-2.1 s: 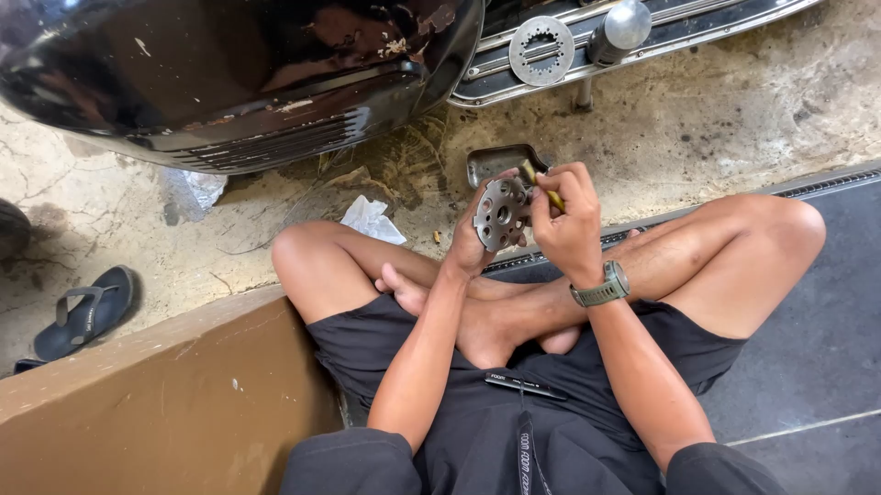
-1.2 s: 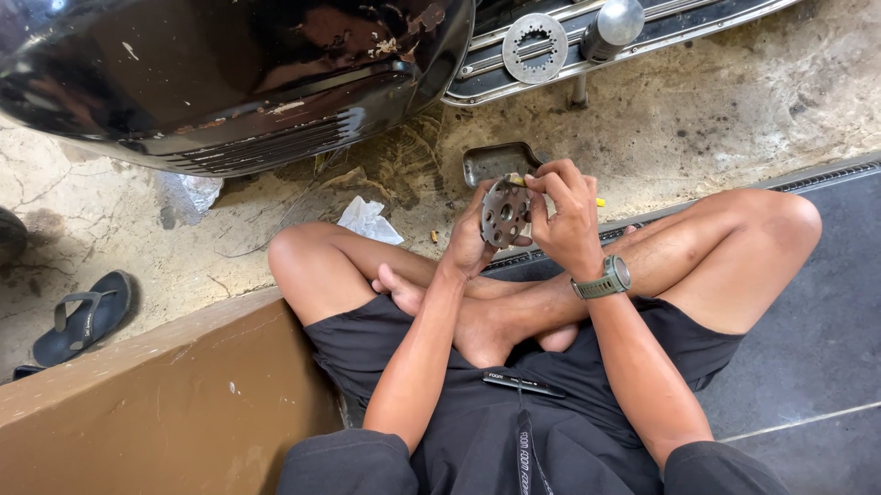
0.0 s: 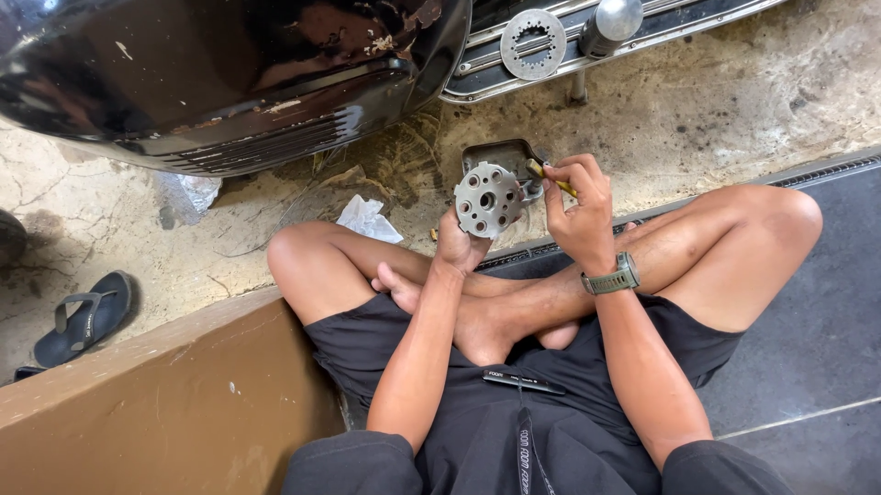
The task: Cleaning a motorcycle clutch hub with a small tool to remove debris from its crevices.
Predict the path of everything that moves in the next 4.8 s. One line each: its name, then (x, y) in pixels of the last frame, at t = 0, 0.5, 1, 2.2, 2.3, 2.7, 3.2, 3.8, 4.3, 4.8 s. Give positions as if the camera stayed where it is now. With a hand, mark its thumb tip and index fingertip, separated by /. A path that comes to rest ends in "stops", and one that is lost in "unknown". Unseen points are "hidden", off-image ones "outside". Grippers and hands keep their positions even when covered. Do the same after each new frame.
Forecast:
round metal clutch hub with holes: (487, 199) (479, 193) (479, 189) (473, 182) stops
small yellow-handled brush: (567, 188) (552, 201) (544, 207) (506, 227) (516, 218) (517, 215) (508, 226) stops
left hand: (463, 185)/(487, 182) (426, 176)/(476, 166) (432, 176)/(476, 164) (438, 182)/(468, 162) (434, 182)/(469, 158) (430, 182)/(465, 155) (432, 183)/(465, 155) (431, 181)/(460, 154) (426, 182)/(453, 156) (425, 184)/(450, 155)
right hand: (546, 177)/(544, 178) (533, 188)/(531, 186) (527, 197)/(526, 191) (490, 226)/(492, 227) (500, 218)/(501, 221) (504, 211)/(505, 210) (491, 221)/(492, 220) (494, 221)/(497, 214) stops

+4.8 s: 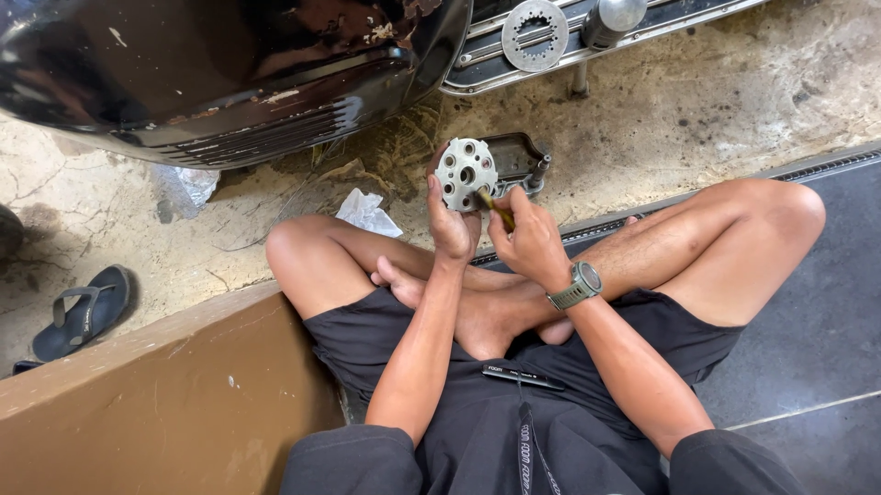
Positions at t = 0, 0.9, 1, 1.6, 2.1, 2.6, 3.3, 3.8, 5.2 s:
round metal clutch hub with holes: (467, 175) (467, 175) (466, 176) (465, 178) (467, 178) (470, 177) (473, 183) (484, 190) (481, 190)
left hand: (424, 178)/(450, 148) (428, 182)/(442, 149) (428, 183)/(444, 150) (428, 183)/(441, 150) (429, 182)/(443, 148) (435, 185)/(447, 150) (436, 186)/(450, 154) (454, 185)/(472, 155) (451, 184)/(472, 155)
right hand: (493, 215)/(500, 207) (491, 218)/(496, 212) (494, 216)/(500, 209) (489, 219)/(493, 213) (494, 213)/(499, 209) (489, 218)/(493, 214) (492, 217)/(495, 215) (495, 199)/(499, 198) (497, 197)/(499, 196)

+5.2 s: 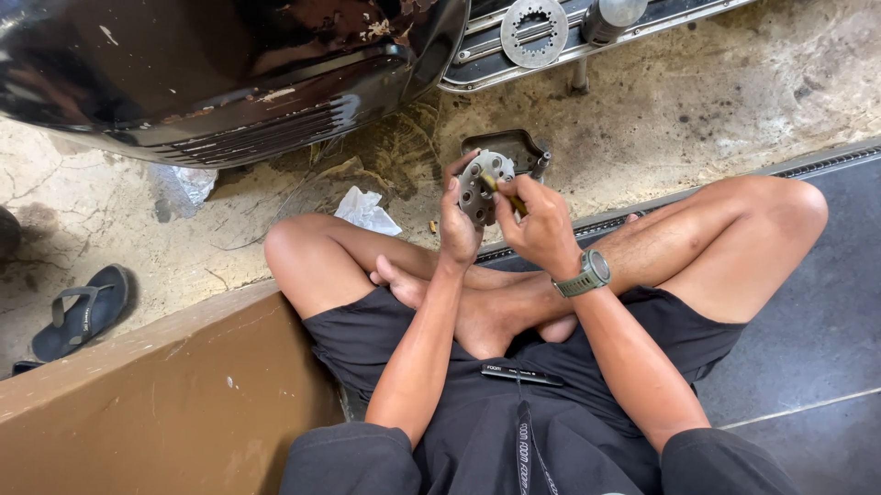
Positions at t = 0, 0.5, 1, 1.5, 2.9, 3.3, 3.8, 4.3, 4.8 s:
small yellow-handled brush: (518, 205) (516, 204) (517, 203) (544, 193) (519, 196) (512, 202) stops
left hand: (451, 181)/(473, 151) (450, 177)/(473, 151) (452, 177)/(473, 152) (428, 175)/(451, 148) (462, 177)/(486, 154) (463, 175)/(488, 154) (455, 177)/(482, 154) (448, 177)/(478, 155) (446, 177)/(475, 154)
right hand: (498, 194)/(500, 194) (498, 191)/(501, 192) (498, 190)/(502, 190) (531, 177)/(529, 174) (514, 182)/(517, 181) (503, 188)/(507, 188) stops

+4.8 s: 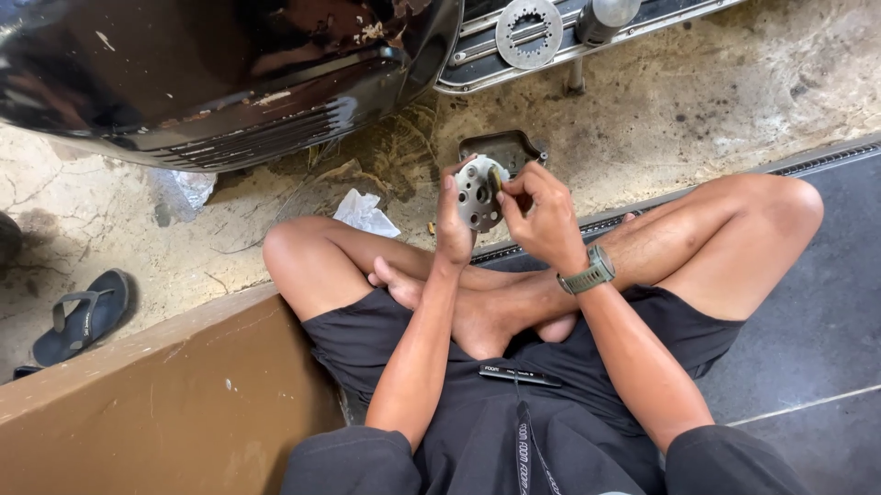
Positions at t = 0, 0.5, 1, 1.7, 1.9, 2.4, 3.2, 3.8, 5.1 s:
round metal clutch hub with holes: (479, 193) (478, 191) (477, 191) (479, 189) (481, 191) (490, 200) (490, 198) (480, 190) (462, 184)
small yellow-handled brush: (505, 201) (505, 200) (506, 200) (535, 174) (524, 183) (522, 189) (523, 192) (546, 171) (528, 208)
left hand: (444, 180)/(472, 157) (444, 176)/(470, 156) (440, 179)/(467, 160) (441, 176)/(469, 155) (441, 178)/(474, 156) (460, 180)/(494, 171) (464, 180)/(494, 170) (442, 174)/(468, 167) (420, 170)/(453, 160)
right hand: (501, 194)/(506, 196) (502, 190)/(502, 194) (497, 189)/(503, 193) (529, 168)/(530, 165) (517, 173)/(519, 168) (501, 172)/(504, 174) (501, 171)/(504, 176) (542, 163)/(544, 157) (501, 202)/(502, 204)

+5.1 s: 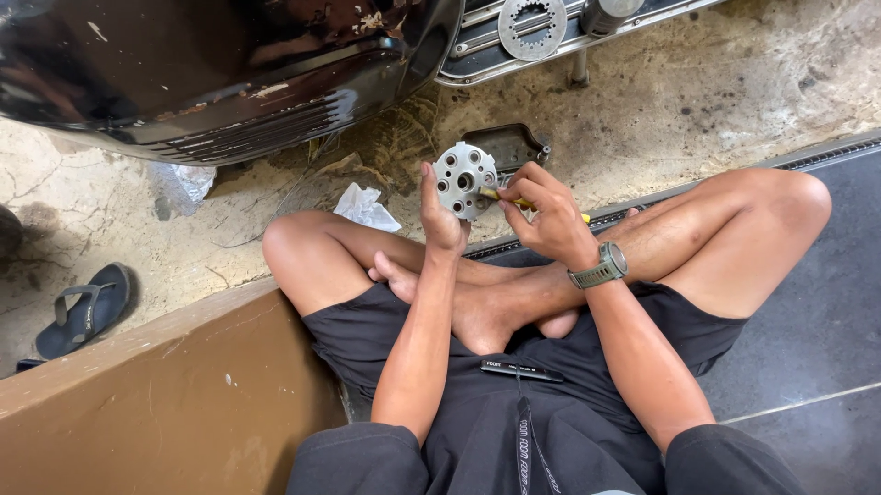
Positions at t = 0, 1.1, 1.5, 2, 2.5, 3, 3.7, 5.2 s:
small yellow-handled brush: (530, 205) (531, 217) (524, 222) (530, 205) (522, 218) (523, 220) (518, 224) (539, 193)
right hand: (503, 199)/(504, 201) (500, 207)/(506, 215) (491, 212)/(498, 218) (506, 199)/(505, 199) (493, 210)/(497, 213) (495, 213)/(498, 217) (490, 217)/(491, 220) (525, 187)/(528, 186)

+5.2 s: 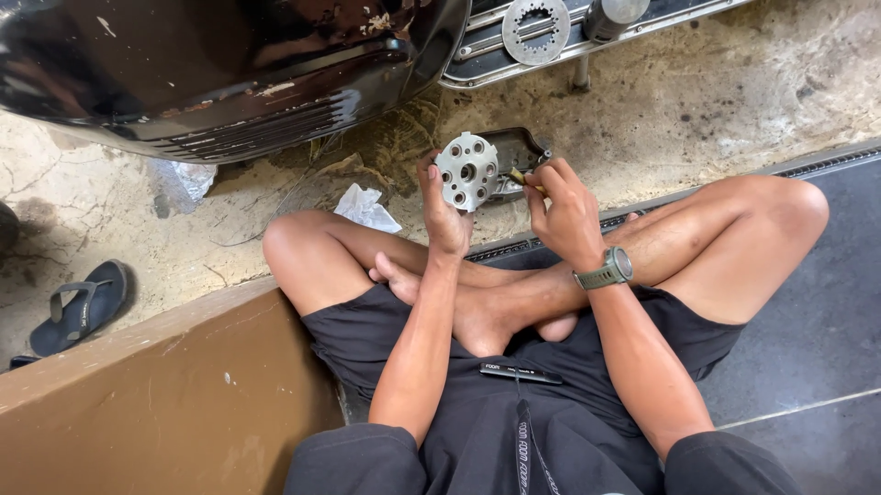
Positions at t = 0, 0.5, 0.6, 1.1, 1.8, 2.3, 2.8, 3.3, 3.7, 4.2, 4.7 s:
small yellow-handled brush: (542, 191) (534, 202) (533, 209) (541, 207) (554, 176) (554, 175) (549, 176) (543, 181) (551, 175) (548, 181) (540, 186)
right hand: (528, 185)/(531, 185) (514, 192)/(516, 197) (507, 200)/(513, 206) (516, 192)/(521, 201) (523, 184)/(524, 195) (535, 187)/(522, 199) (526, 189)/(513, 204) (516, 202)/(502, 218) (530, 189)/(518, 203) (525, 198)/(508, 212) (517, 201)/(502, 213)

